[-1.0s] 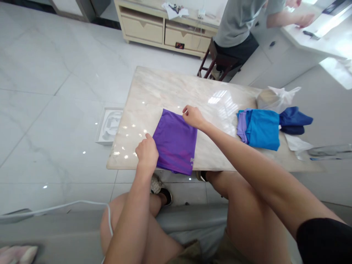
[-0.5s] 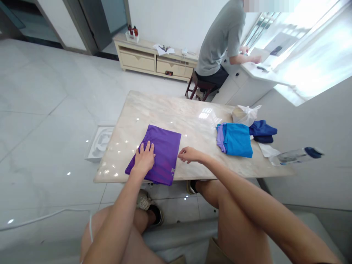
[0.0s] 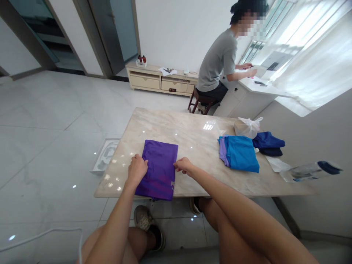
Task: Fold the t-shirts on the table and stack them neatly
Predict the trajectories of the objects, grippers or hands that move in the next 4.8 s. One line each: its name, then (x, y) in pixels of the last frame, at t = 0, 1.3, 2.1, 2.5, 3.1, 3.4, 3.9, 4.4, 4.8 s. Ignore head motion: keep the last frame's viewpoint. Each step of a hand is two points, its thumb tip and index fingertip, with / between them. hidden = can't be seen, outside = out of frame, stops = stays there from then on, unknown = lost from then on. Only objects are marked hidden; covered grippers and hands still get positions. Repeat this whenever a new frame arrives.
dark purple t-shirt: (158, 169) (166, 168) (176, 154) (183, 152) (186, 170) (186, 170) (186, 178) stops
left hand: (146, 160)/(140, 158) (161, 159)/(157, 162) (160, 151)/(157, 151) (168, 152)/(164, 152) (170, 161)/(170, 158) (174, 165)/(175, 161) (173, 169)/(174, 168) stops
right hand: (173, 166)/(176, 166) (180, 159)/(184, 162) (195, 143)/(195, 148) (205, 144)/(204, 148) (204, 163)/(202, 162) (197, 166)/(193, 162) (200, 174)/(197, 173) (201, 172)/(202, 170) (201, 168)/(202, 166)

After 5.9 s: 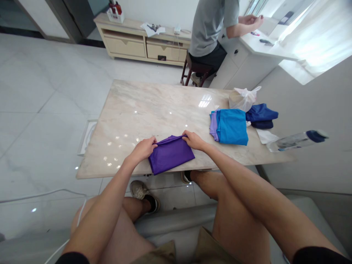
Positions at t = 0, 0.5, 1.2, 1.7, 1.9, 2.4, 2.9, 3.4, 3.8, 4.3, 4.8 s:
dark purple t-shirt: (171, 154) (170, 152) (164, 152) (160, 148) (161, 148) (154, 144) (120, 123) (113, 117) (113, 114) stops
left hand: (156, 145)/(156, 145) (156, 142)/(153, 144) (155, 168)/(152, 161) (162, 159)/(157, 156) (152, 152)/(150, 148) (119, 123)/(122, 124) (37, 143)/(36, 145) (69, 138)/(66, 140) (105, 121)/(105, 124) (165, 135)/(163, 136) (169, 135)/(166, 137)
right hand: (183, 138)/(181, 138) (182, 135)/(182, 136) (177, 149)/(177, 147) (179, 149)/(177, 148) (179, 154)/(178, 154) (153, 155)/(151, 141) (117, 131)/(120, 120) (110, 120)/(114, 111) (168, 132)/(162, 132) (227, 134)/(231, 130) (223, 132)/(226, 127)

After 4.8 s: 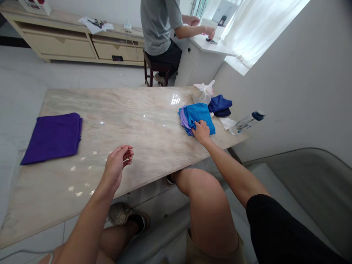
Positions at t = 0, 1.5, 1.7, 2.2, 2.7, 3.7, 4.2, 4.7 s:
bright blue t-shirt with logos: (199, 117) hidden (121, 158) (135, 164) (135, 164) (138, 126) (143, 139) (119, 148)
right hand: (193, 128)/(194, 123) (146, 171)/(156, 174) (135, 147)/(143, 148) (140, 149)/(136, 150) (130, 153)/(135, 154) unknown

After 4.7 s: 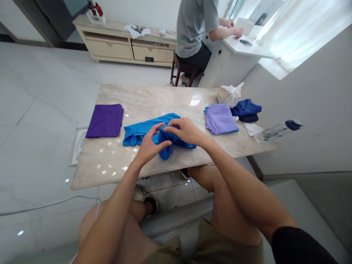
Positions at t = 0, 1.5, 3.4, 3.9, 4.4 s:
bright blue t-shirt with logos: (157, 133) (152, 133) (184, 179) (185, 168) (170, 155)
left hand: (170, 139)/(164, 128) (127, 124)/(128, 126) unknown
right hand: (163, 126)/(170, 132) (177, 121)/(180, 122) outside/(348, 49) (247, 114)/(244, 118) (193, 135)/(192, 128)

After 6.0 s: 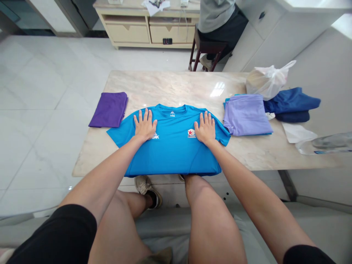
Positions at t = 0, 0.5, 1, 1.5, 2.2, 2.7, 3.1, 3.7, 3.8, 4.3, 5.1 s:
bright blue t-shirt with logos: (172, 141) (173, 139) (173, 138) (171, 138) (170, 133) (171, 133) (170, 138) (169, 135) (170, 137) (169, 144) (169, 142)
left hand: (156, 121)/(151, 111) (156, 113)/(151, 104) (158, 142)/(149, 131) (153, 128)/(147, 118) (156, 111)/(152, 102) (147, 150)/(142, 138) (141, 169)/(136, 161) (150, 152)/(144, 141) (151, 150)/(144, 140) (144, 171)/(142, 159) (130, 128)/(123, 134)
right hand: (196, 122)/(201, 113) (195, 114)/(198, 105) (199, 146)/(200, 134) (192, 133)/(198, 123) (190, 114)/(194, 104) (205, 161)/(206, 148) (208, 172)/(209, 164) (196, 151)/(199, 140) (196, 151)/(199, 139) (201, 163)/(201, 152) (198, 143)/(199, 146)

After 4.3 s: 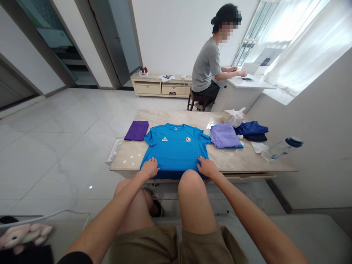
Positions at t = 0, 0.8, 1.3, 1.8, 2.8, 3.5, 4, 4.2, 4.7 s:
left hand: (158, 168)/(157, 161) (150, 141)/(145, 145) (151, 136)/(148, 138) (141, 133)/(139, 136) (138, 139)/(135, 132) (170, 153)/(168, 145) (168, 150)/(167, 144) (167, 152)/(166, 146) (166, 150)/(164, 145)
right hand: (197, 164)/(198, 159) (195, 152)/(196, 155) (195, 152)/(196, 156) (193, 144)/(193, 145) (180, 136)/(182, 131) (203, 140)/(204, 137) (209, 133)/(209, 134) unknown

